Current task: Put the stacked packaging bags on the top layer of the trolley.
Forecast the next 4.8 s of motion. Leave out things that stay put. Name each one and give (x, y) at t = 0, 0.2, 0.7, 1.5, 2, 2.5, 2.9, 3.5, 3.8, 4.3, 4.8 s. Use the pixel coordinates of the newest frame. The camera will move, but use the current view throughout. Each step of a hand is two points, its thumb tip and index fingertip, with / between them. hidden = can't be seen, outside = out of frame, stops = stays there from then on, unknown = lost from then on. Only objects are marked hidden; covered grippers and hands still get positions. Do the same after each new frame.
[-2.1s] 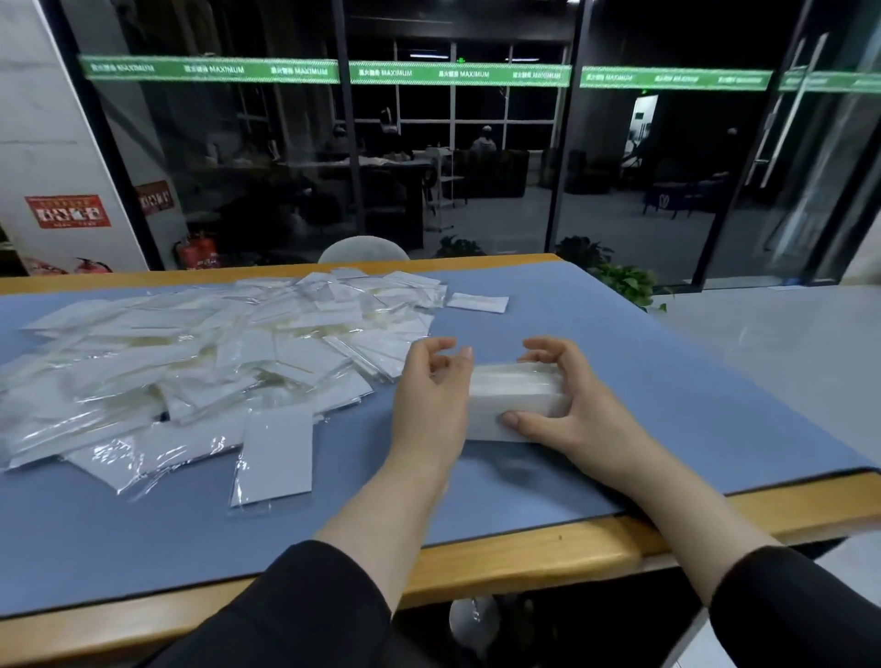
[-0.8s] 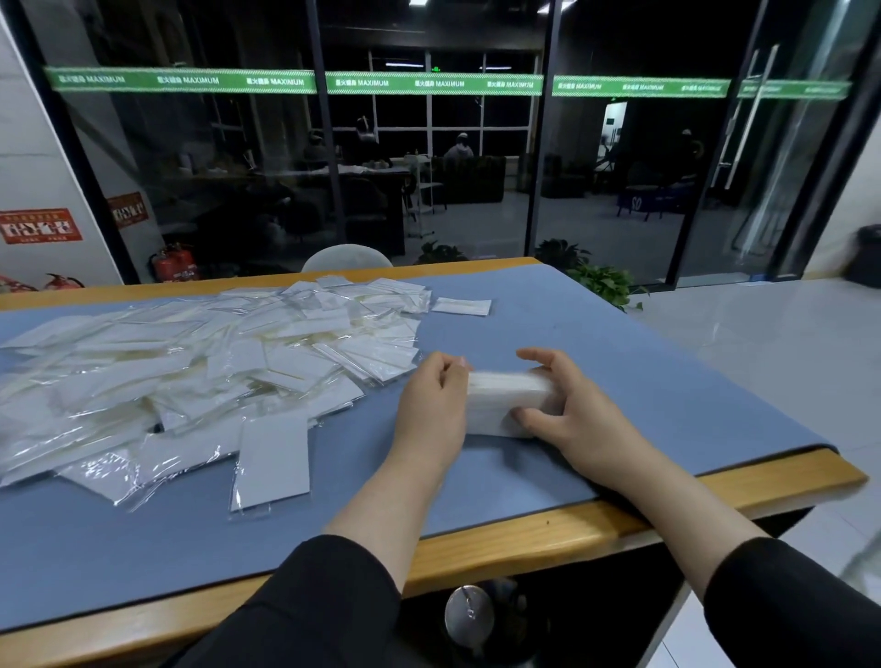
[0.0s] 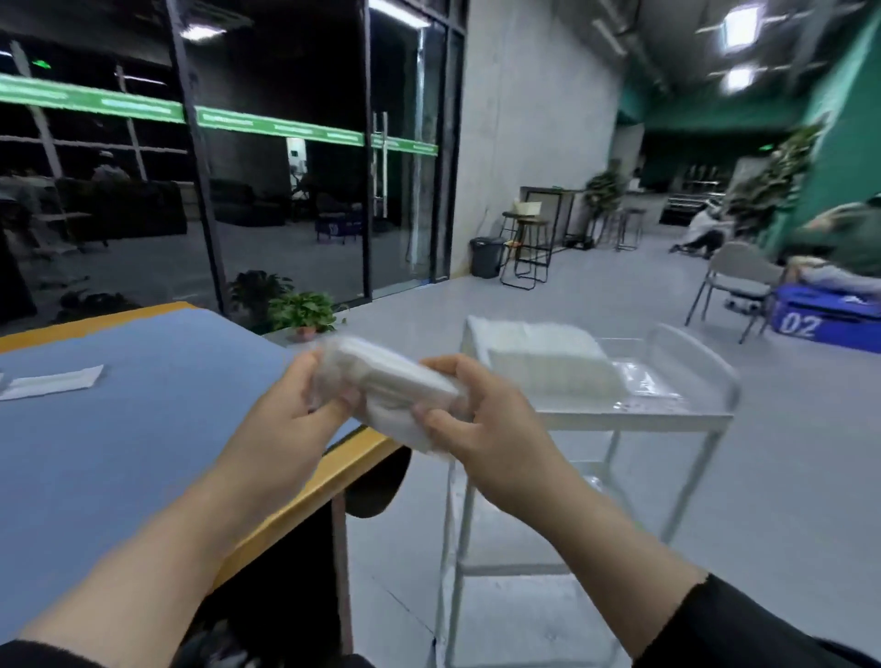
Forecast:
stack of white packaging bags: (390, 391) (543, 389) (694, 297) (724, 315) (730, 319) (736, 317) (769, 297) (677, 274) (654, 299) (631, 315) (631, 366)
single clear packaging bag: (641, 381) (641, 381) (641, 381) (677, 402) (693, 402) (699, 398) (680, 351) (643, 261) hidden hidden hidden
left hand: (361, 386)/(368, 359) (504, 372)/(513, 356) (609, 316)/(608, 294) (679, 399)/(660, 394) (701, 401)/(675, 390) (679, 387)/(684, 391) (679, 335)/(673, 347) (693, 305)/(688, 312) (650, 315)/(665, 312) (592, 241)/(596, 270) (580, 313)/(590, 346)
right hand: (418, 406)/(413, 376) (567, 408)/(565, 379) (714, 304)/(713, 289) (744, 325)/(739, 311) (750, 330)/(746, 315) (758, 328)/(753, 314) (789, 303)/(789, 289) (690, 307)/(674, 296) (670, 291)/(648, 321) (654, 332)/(647, 299) (643, 371)/(637, 339)

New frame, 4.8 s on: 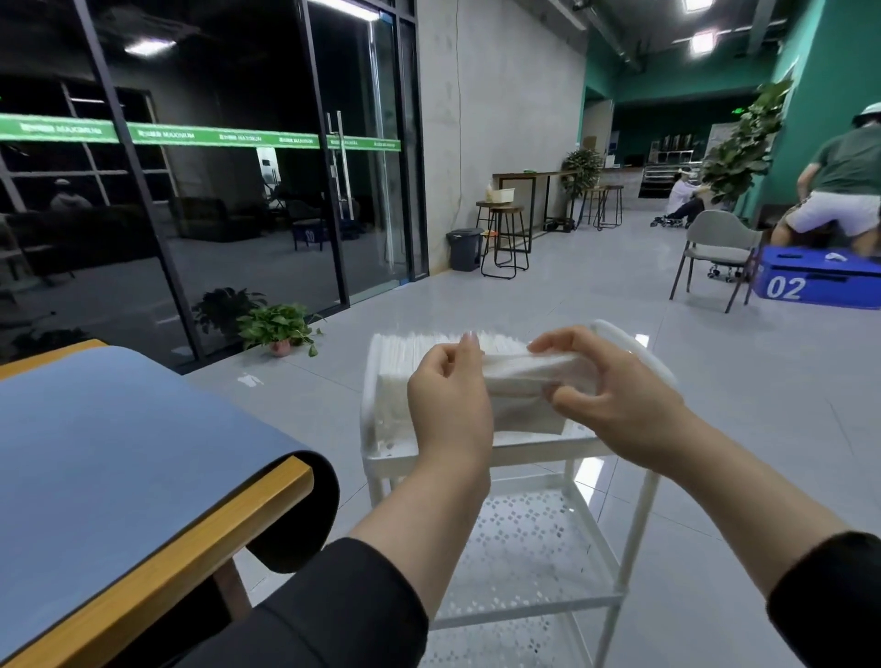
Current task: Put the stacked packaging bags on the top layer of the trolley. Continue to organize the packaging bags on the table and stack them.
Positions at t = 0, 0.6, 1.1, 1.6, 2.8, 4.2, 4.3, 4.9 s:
stack of white packaging bags: (530, 388) (567, 367) (560, 345) (538, 352) (559, 369) (554, 376) (554, 376) hidden
left hand: (466, 329)/(480, 369) (494, 317)/(512, 334) (525, 357)/(515, 336) (529, 386)/(497, 348) (569, 368)/(542, 332) (548, 329)/(525, 325) (523, 319)/(504, 318) outside
right hand: (549, 392)/(533, 355) (585, 377)/(588, 354) (591, 343)/(585, 324) (534, 350)/(537, 366) (565, 331)/(542, 370) (606, 299)/(575, 302) (593, 288)/(563, 289) outside

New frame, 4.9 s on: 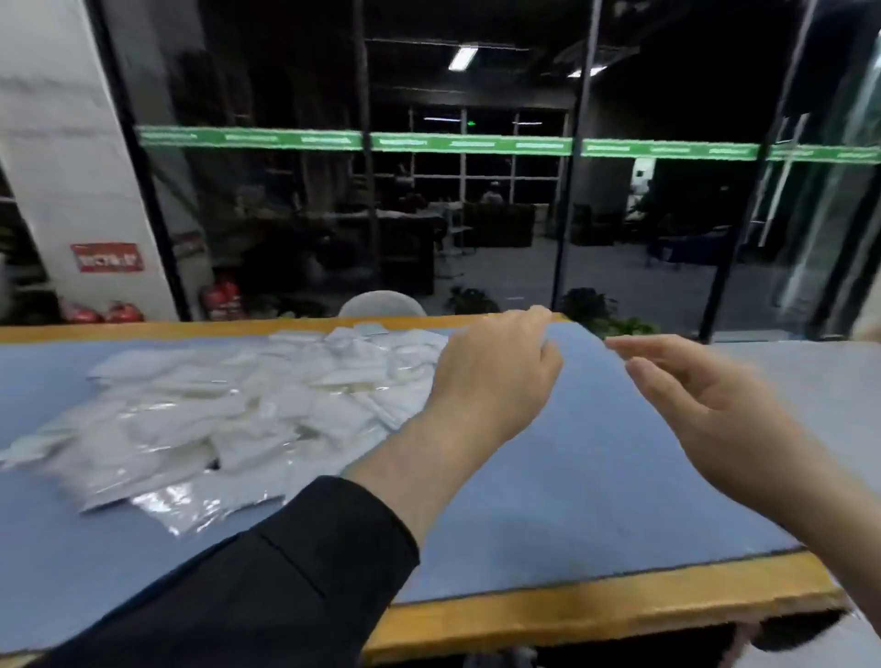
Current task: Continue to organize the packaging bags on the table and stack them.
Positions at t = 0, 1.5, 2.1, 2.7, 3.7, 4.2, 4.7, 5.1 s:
stack of white packaging bags: hidden (315, 380) (361, 338) (401, 390) (426, 396) (420, 396) (412, 403) (410, 386)
left hand: (540, 336)/(535, 328) (265, 355)/(259, 361) (301, 314)/(298, 278) (377, 334)/(362, 383) (402, 360)/(407, 386) (399, 346)/(403, 371) (413, 354)/(406, 344) (376, 346)/(383, 354)
right hand: (635, 360)/(606, 344) (337, 354)/(315, 354) (383, 322)/(379, 335) (406, 414)/(413, 379) (438, 392)/(445, 394) (433, 401)/(430, 379) (420, 394)/(415, 387) (425, 390)/(426, 383)

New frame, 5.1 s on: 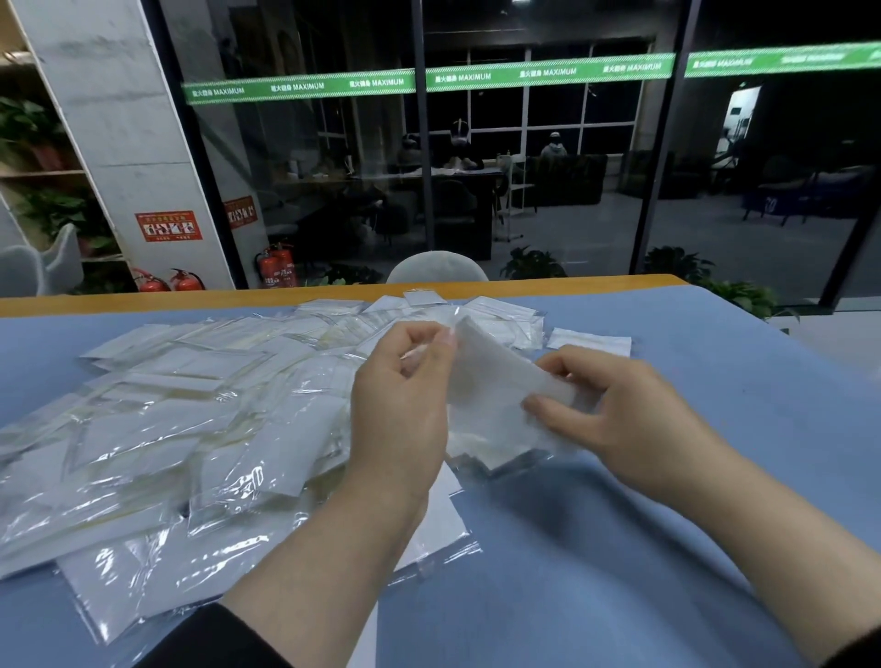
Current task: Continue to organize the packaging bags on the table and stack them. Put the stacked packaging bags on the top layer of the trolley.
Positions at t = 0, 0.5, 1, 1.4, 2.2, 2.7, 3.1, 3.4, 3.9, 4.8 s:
stack of white packaging bags: (502, 395) (524, 425) (533, 424) (543, 428) hidden hidden hidden hidden hidden hidden
left hand: (446, 326)/(458, 340) (479, 361)/(491, 368) (524, 377)/(514, 391) (501, 435)/(517, 400) outside unknown
right hand: (528, 401)/(530, 390) (523, 435)/(524, 384) (554, 425)/(538, 402) (561, 427)/(547, 408) unknown

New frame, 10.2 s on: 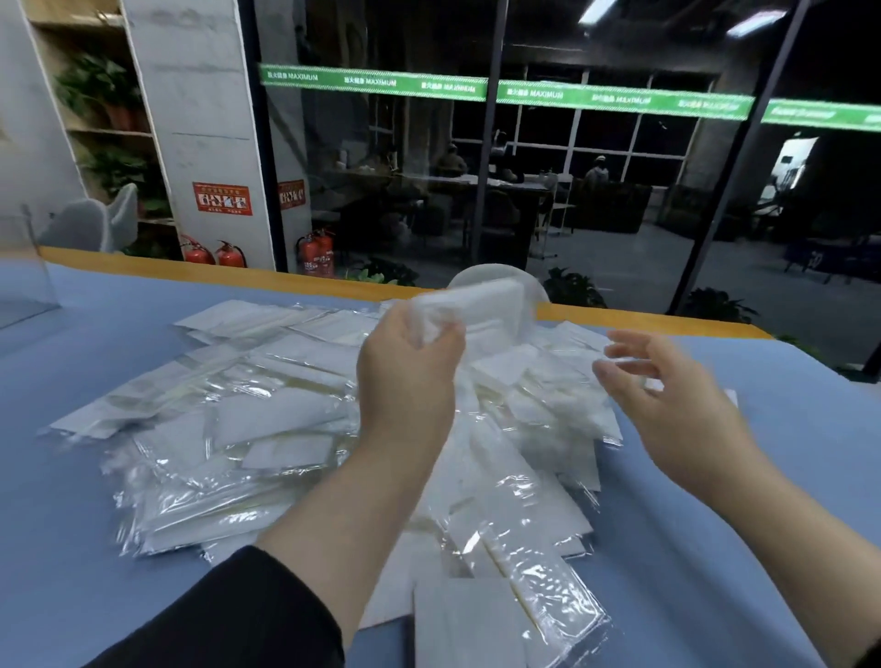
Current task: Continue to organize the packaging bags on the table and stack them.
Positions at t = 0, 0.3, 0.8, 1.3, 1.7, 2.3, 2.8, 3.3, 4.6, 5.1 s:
stack of white packaging bags: (475, 317) (393, 300) (410, 303) (507, 352) (539, 361) (526, 420) (540, 371) (443, 290) (338, 318) (484, 395)
left hand: (462, 322)/(456, 347) (378, 302)/(373, 304) (403, 307)/(395, 315) (498, 326)/(500, 333) (547, 348)/(529, 344) (491, 348)/(493, 376) (546, 388)/(529, 347) (430, 301)/(421, 278) (330, 318)/(307, 285) (480, 420)/(474, 371)
right hand: (598, 358)/(603, 331) (473, 408)/(476, 354) (551, 313)/(539, 327) (615, 348)/(611, 343) (570, 361)/(579, 336) (537, 432)/(552, 364) (570, 400)/(570, 383) (594, 328)/(586, 303) (488, 310)/(471, 330) (524, 363)/(537, 330)

